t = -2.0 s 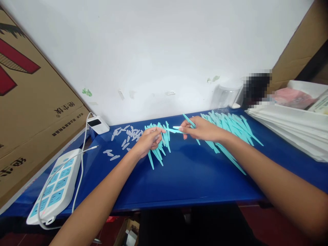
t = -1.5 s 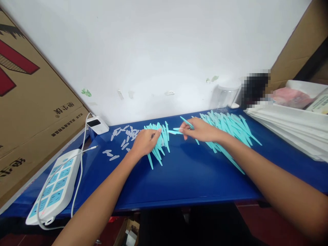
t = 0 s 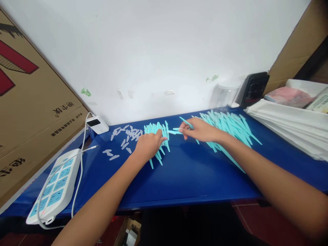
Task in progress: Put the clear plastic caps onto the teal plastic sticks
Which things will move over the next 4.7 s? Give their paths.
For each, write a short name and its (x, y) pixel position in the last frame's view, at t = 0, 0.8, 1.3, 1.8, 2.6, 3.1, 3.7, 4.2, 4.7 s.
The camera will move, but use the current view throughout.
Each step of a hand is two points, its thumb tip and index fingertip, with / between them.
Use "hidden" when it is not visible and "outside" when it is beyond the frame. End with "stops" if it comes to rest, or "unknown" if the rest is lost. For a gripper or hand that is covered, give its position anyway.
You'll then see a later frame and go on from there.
bunch of teal plastic sticks: (180, 132) (180, 132) (181, 131) (182, 134) (183, 134) (183, 135) (182, 138) (180, 132) (179, 134)
left hand: (166, 139)/(159, 136) (163, 143)/(159, 141) (166, 137)/(163, 136) (164, 135)/(159, 132) (162, 134)/(159, 135) (161, 135)/(162, 137) (166, 139)/(167, 141) (160, 125)/(164, 130) (167, 130)/(164, 134)
right hand: (179, 133)/(184, 137) (179, 133)/(184, 137) (180, 132)/(185, 136) (181, 134)/(187, 139) (180, 134)/(187, 138) (178, 136)/(188, 138) (176, 139)/(183, 141) (177, 133)/(183, 136) (179, 134)/(183, 134)

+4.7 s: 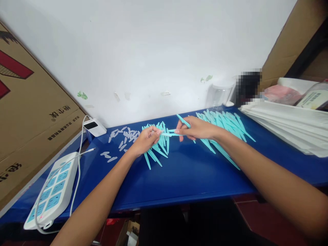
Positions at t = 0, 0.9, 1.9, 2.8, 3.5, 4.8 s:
bunch of teal plastic sticks: (175, 134) (175, 134) (178, 138) (177, 146) (173, 138) (164, 131)
teal plastic stick: (188, 125) (187, 127) (189, 129) (185, 134) (184, 128) (187, 125)
left hand: (164, 131)/(161, 135) (157, 130)/(155, 130) (160, 134)/(160, 135) (169, 145)/(168, 144) (167, 133)/(163, 140) (153, 123)/(147, 136)
right hand: (174, 134)/(179, 134) (173, 132)/(178, 136) (177, 137)/(177, 138) (175, 144)/(174, 145) (172, 140)/(176, 134) (172, 132)/(176, 134)

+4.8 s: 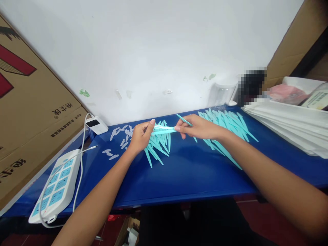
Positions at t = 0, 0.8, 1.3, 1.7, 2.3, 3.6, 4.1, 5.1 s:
bunch of teal plastic sticks: (166, 130) (165, 133) (165, 133) (165, 134) (203, 113) hidden hidden hidden
teal plastic stick: (189, 124) (188, 124) (187, 125) (187, 125) (220, 105) hidden (257, 110) (189, 122)
teal plastic stick: hidden hidden hidden hidden hidden (253, 141) (236, 117) (169, 129)
left hand: (155, 122)/(149, 135) (157, 124)/(149, 138) (158, 126)/(150, 138) (159, 126)/(151, 138) (152, 121)/(154, 136) (152, 125)/(155, 132) (158, 124)/(162, 125) (156, 122)/(168, 130)
right hand: (174, 131)/(178, 133) (175, 133)/(179, 134) (175, 135)/(179, 136) (175, 135)/(179, 137) (208, 112)/(213, 115) unknown

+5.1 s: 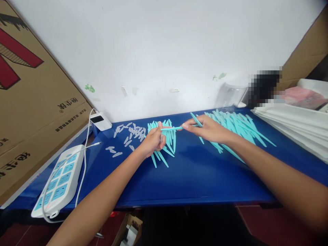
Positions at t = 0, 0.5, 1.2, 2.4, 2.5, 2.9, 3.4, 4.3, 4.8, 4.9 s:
teal plastic stick: (198, 122) (200, 122) (198, 127) (200, 119) (199, 119) (198, 123) (194, 124) (188, 125) (184, 126) (183, 127)
teal plastic stick: (177, 128) (180, 134) (178, 142) (181, 126) (181, 126) (182, 132) (210, 124) hidden hidden hidden
left hand: (163, 120)/(174, 130) (171, 127)/(181, 137) (178, 135)/(186, 148) (168, 123)/(164, 137) (167, 124)/(164, 138) (168, 123)/(165, 135) (163, 126)/(164, 130) (170, 125)/(167, 131) (169, 125)/(167, 128) (169, 124)/(165, 128)
right hand: (182, 127)/(181, 130) (186, 133)/(183, 133) (185, 141)/(185, 142) (184, 124)/(186, 129) (184, 125)/(185, 129) (183, 133)/(186, 138) (209, 124)/(217, 126) (187, 126)/(184, 127) (185, 125)/(185, 132) (185, 127)/(183, 132)

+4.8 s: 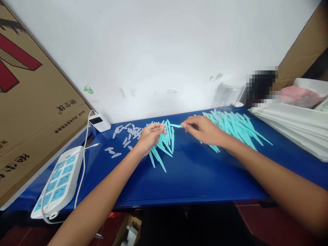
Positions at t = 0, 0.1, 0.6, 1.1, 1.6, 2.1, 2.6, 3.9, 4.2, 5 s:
teal plastic stick: (181, 126) (180, 127) (177, 131) (173, 131) (197, 121) hidden hidden hidden hidden hidden
bunch of teal plastic sticks: hidden hidden hidden (170, 138) (170, 138) (170, 138) (169, 138) (184, 125) stops
left hand: (167, 125)/(165, 128) (166, 125)/(163, 129) (168, 124)/(163, 129) (170, 126)/(165, 130) (155, 122)/(154, 125) (145, 125)/(145, 125) (148, 123)/(147, 125) (163, 123)/(164, 133) (163, 130)/(167, 130) (159, 126)/(155, 132)
right hand: (183, 125)/(183, 132) (182, 127)/(181, 132) (180, 131)/(178, 135) (173, 133)/(177, 138) (199, 123)/(202, 126) (165, 136)/(179, 137) (166, 136)/(171, 135) (178, 128)/(187, 133) (180, 130)/(187, 133) (180, 130)/(186, 134)

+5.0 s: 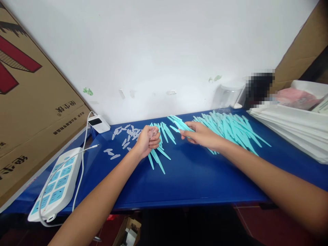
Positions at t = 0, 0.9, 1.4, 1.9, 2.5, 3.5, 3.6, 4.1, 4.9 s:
clear plastic cap: hidden hidden hidden (174, 146) (174, 146) (175, 146) (176, 147) (177, 144) (167, 127)
clear plastic cap: hidden (162, 128) (164, 130) (168, 132) (174, 137) (174, 130) (174, 130) (175, 128) (174, 132)
left hand: (158, 128)/(155, 133) (165, 126)/(163, 135) (166, 128)/(165, 130) (169, 130)/(166, 129) (176, 134)/(171, 138) (180, 149)/(172, 147) (180, 149)/(173, 148) (176, 147)/(177, 147) (166, 126)/(162, 127)

